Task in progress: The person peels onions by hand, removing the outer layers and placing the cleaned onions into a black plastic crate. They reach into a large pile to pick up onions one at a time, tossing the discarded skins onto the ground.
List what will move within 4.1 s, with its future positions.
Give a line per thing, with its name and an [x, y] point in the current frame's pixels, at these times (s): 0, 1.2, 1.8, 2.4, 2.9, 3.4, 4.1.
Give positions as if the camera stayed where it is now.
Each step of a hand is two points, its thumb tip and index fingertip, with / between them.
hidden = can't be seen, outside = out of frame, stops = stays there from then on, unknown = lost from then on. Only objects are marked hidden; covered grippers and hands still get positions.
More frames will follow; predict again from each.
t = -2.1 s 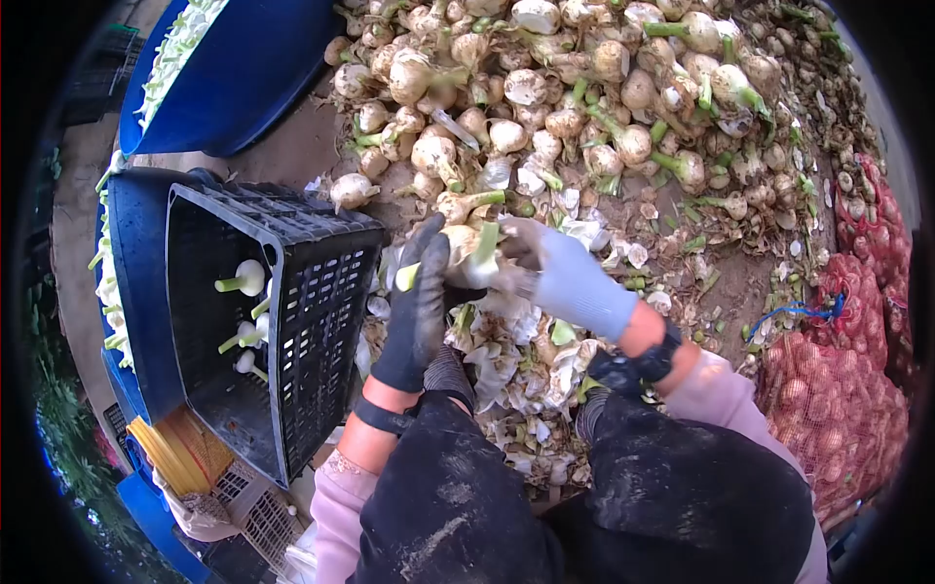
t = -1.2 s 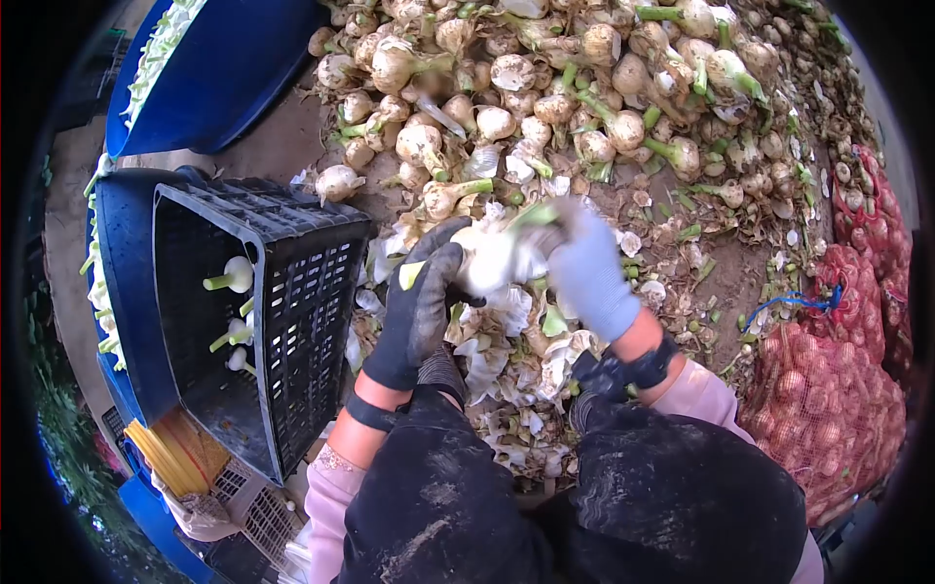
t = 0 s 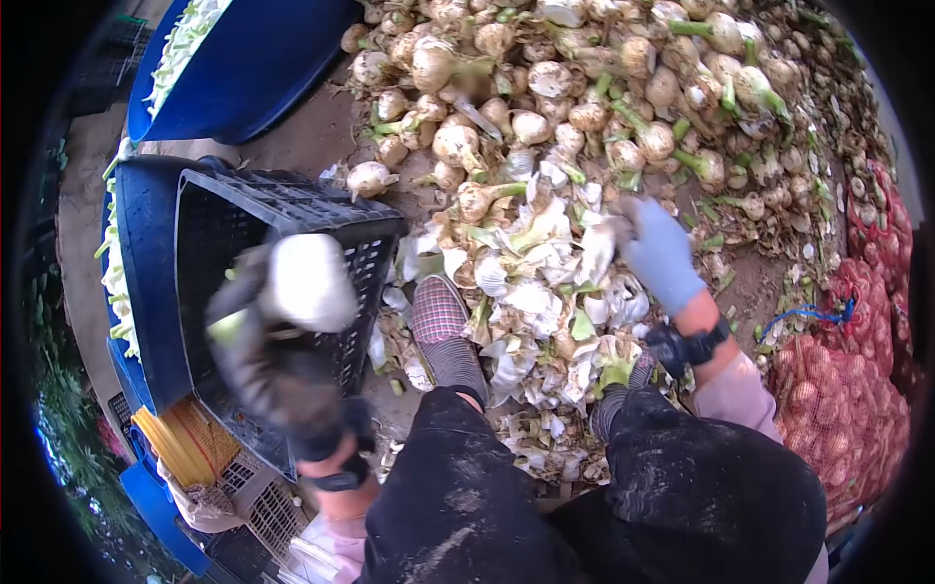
large onion with green stalk: [310, 282] [289, 281] stops
tan onion with thick green stalk: [473, 200] [473, 200] [500, 237] [501, 224] [477, 223] [484, 242] [186, 30]
left hand: [245, 315]/[251, 263] [405, 505]/[400, 487] [528, 257]/[505, 205] [504, 237]/[499, 192] [448, 201]/[490, 185] [514, 238]/[508, 202] [183, 76]/[229, 31]
right hand: [616, 221]/[618, 205] [531, 233]/[502, 211] [542, 188]/[530, 186] [534, 211]/[533, 232] [519, 233]/[529, 217] [511, 257]/[509, 245] [540, 276]/[526, 244]

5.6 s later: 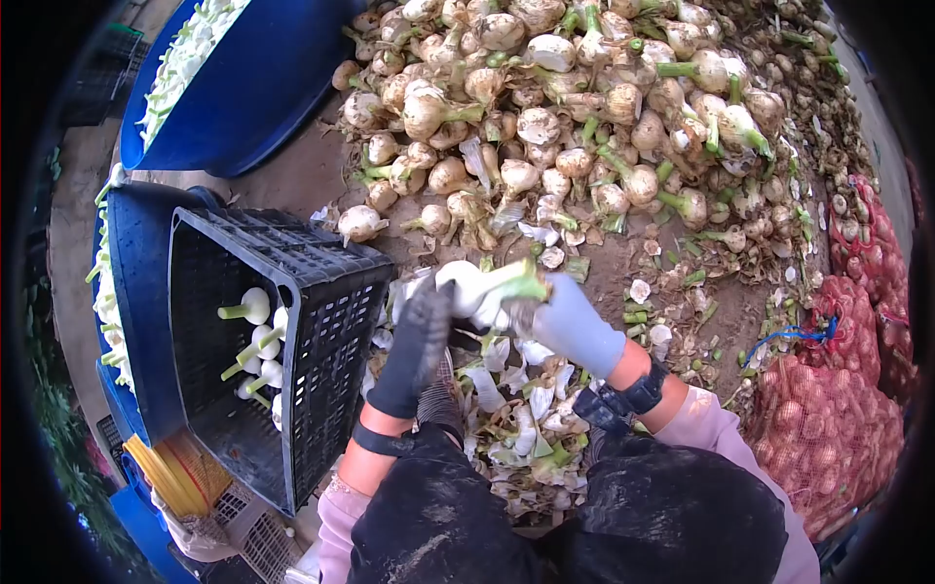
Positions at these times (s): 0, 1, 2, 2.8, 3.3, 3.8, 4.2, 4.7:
large pale tan onion: [462, 288] [211, 314] hidden hidden hidden hidden hidden hidden
small onion with thin pale stalk: [463, 206] hidden [475, 291] [483, 299] [472, 302] [464, 294] [463, 299] [484, 311]
left hand: [445, 284]/[450, 257] [302, 341]/[280, 299] [487, 310]/[467, 260] [497, 323]/[485, 272] [485, 325]/[476, 278] [440, 278]/[482, 266] [460, 283]/[451, 253] [488, 329]/[484, 273]
right hand: [502, 308]/[494, 306] [465, 227]/[443, 203] [489, 279]/[484, 281] [504, 282]/[503, 304] [497, 293]/[490, 308] [511, 298]/[508, 284] [488, 314]/[482, 307] [525, 285]/[523, 272]

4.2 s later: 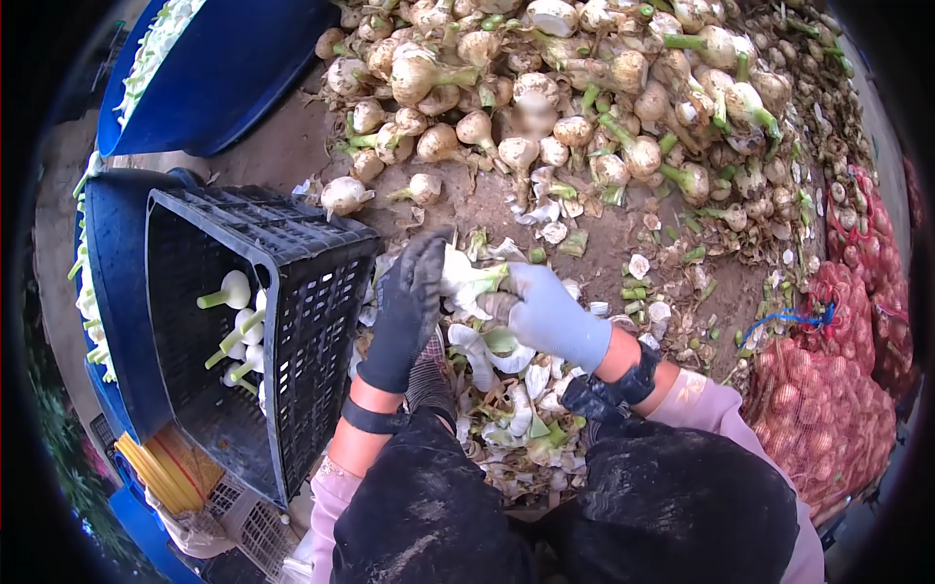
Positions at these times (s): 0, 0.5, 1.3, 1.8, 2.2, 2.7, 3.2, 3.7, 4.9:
small onion with thin pale stalk: [456, 273] [478, 286] hidden hidden hidden hidden hidden hidden hidden
pale onion with dry-skinned stalk: [517, 152] [517, 152] [479, 189] [452, 218] [461, 247] [473, 261] [461, 263] [456, 277] [454, 239]
left hand: [453, 257]/[443, 224] [484, 305]/[478, 245] [146, 164]/[196, 92] [454, 249]/[426, 189] [480, 274]/[458, 225] [482, 281]/[467, 223] [461, 264]/[460, 239] [421, 241]/[444, 225] [431, 234]/[452, 240]
right hand: [484, 290]/[476, 282] [522, 258]/[519, 245] [493, 193]/[480, 170] [514, 235]/[497, 219] [535, 211]/[535, 196] [506, 254]/[512, 265] [498, 269]/[496, 255] [530, 314]/[528, 299] [486, 262]/[494, 248]

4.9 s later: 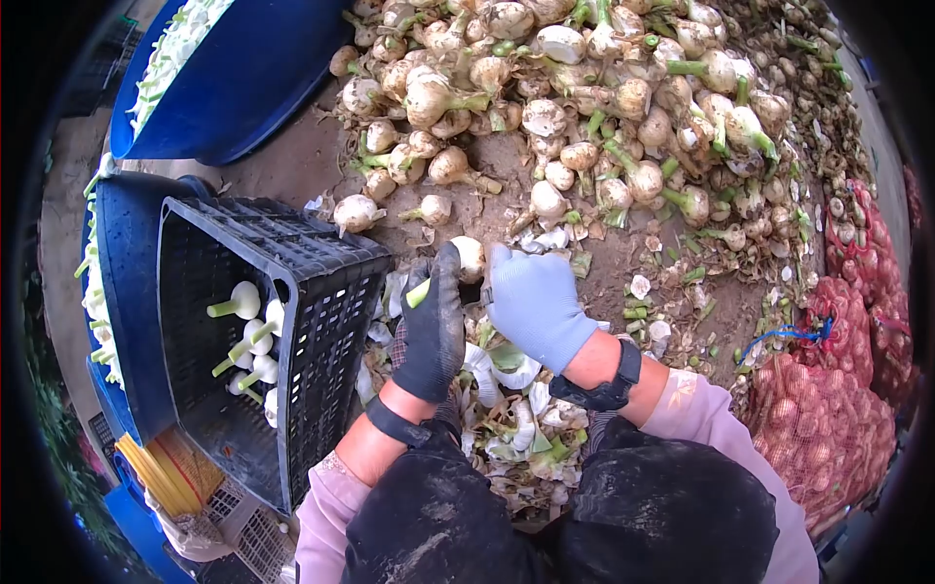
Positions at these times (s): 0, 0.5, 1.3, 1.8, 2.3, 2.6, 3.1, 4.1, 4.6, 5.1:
cream onion with green-tipped stalk: [548, 200] [548, 200] [557, 175] [493, 280] [485, 270] [471, 294] [440, 268] hidden hidden hidden
squat onion with flaky skin: [356, 213] [356, 213] [356, 213] [356, 213] [356, 213] [356, 213] [356, 213] [365, 208] [492, 297] [520, 279]
left hand: [444, 255]/[463, 261] [429, 255]/[439, 244] [472, 241]/[467, 216] [518, 310]/[491, 247] [475, 267]/[496, 246] [468, 272]/[465, 237] [397, 240]/[443, 225] [295, 359]/[267, 312] [508, 331]/[492, 260] [543, 318]/[526, 241]
right hand: [495, 283]/[503, 269] [568, 238]/[568, 232] [536, 222]/[527, 211] [509, 261]/[516, 286] [519, 280]/[518, 269] [505, 308]/[493, 298] [540, 402]/[532, 399] [391, 209]/[366, 190] [513, 294]/[517, 291] [552, 275]/[549, 297]

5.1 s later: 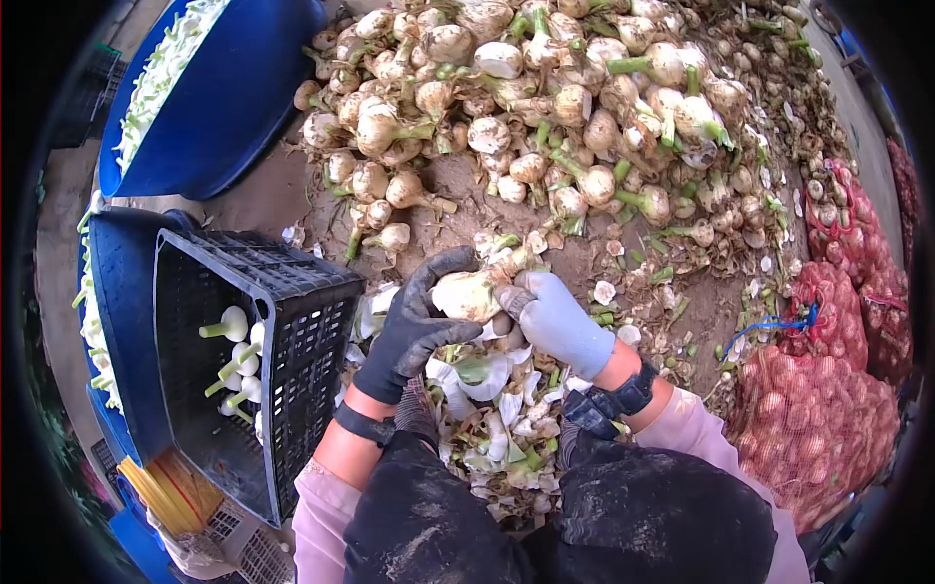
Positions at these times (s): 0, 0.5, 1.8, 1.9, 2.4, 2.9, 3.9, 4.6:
squat onion with flaky skin: [463, 295] [447, 283] [168, 338] [172, 325] hidden hidden hidden hidden
small cream onion with short stalk: [394, 237] [394, 237] [394, 237] [389, 226] [411, 291] [421, 302] [435, 308] [421, 304]
left hand: [483, 331]/[468, 259] [454, 310]/[427, 249] [135, 391]/[139, 353] [197, 378]/[202, 344] [423, 314]/[402, 267] [444, 324]/[421, 273] [423, 303]/[430, 287] [403, 287]/[401, 260]
right hand: [496, 289]/[496, 310] [480, 301]/[468, 282] [431, 277]/[408, 256] [406, 256]/[385, 243] [452, 275]/[440, 267] [451, 292]/[451, 312] [470, 310]/[459, 276] [449, 322]/[441, 311]

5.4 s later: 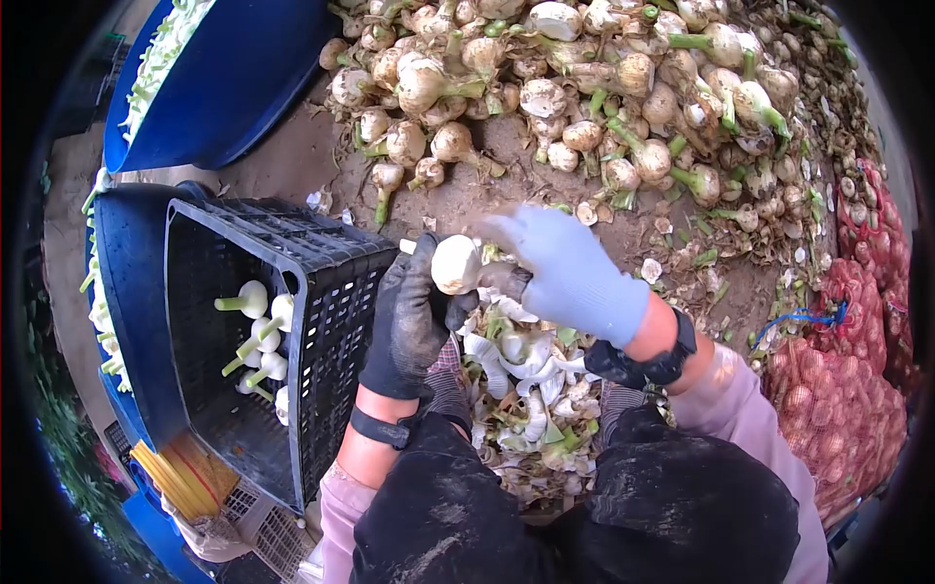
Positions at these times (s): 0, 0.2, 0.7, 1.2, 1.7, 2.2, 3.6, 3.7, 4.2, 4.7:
small cream onion with short stalk: [456, 264] [435, 253] hidden hidden hidden hidden hidden hidden hidden hidden
small onion with long green stalk: [387, 175] [387, 175] [387, 175] [404, 208] [468, 288] [482, 252] [447, 263] [394, 215] hidden hidden
small brown onion: [430, 172] [430, 172] [430, 172] [430, 172] [430, 172] [430, 172] [430, 172] [430, 172] [425, 181] [473, 271]
left hand: [418, 239]/[456, 249] [403, 238]/[437, 244] [55, 249]/[89, 151] [413, 278]/[369, 228] [485, 314]/[466, 263] [501, 275]/[480, 224] [404, 235]/[443, 219] [306, 203]/[353, 173] [411, 247]/[389, 205] [490, 294]/[468, 245]
right hand: [491, 274]/[485, 221] [480, 327]/[476, 312] [428, 225]/[416, 203] [395, 201]/[396, 195] [495, 278]/[491, 292] [510, 247]/[501, 259] [553, 312]/[546, 300] [554, 354]/[541, 342] [430, 193]/[424, 184] [490, 262]/[477, 258]

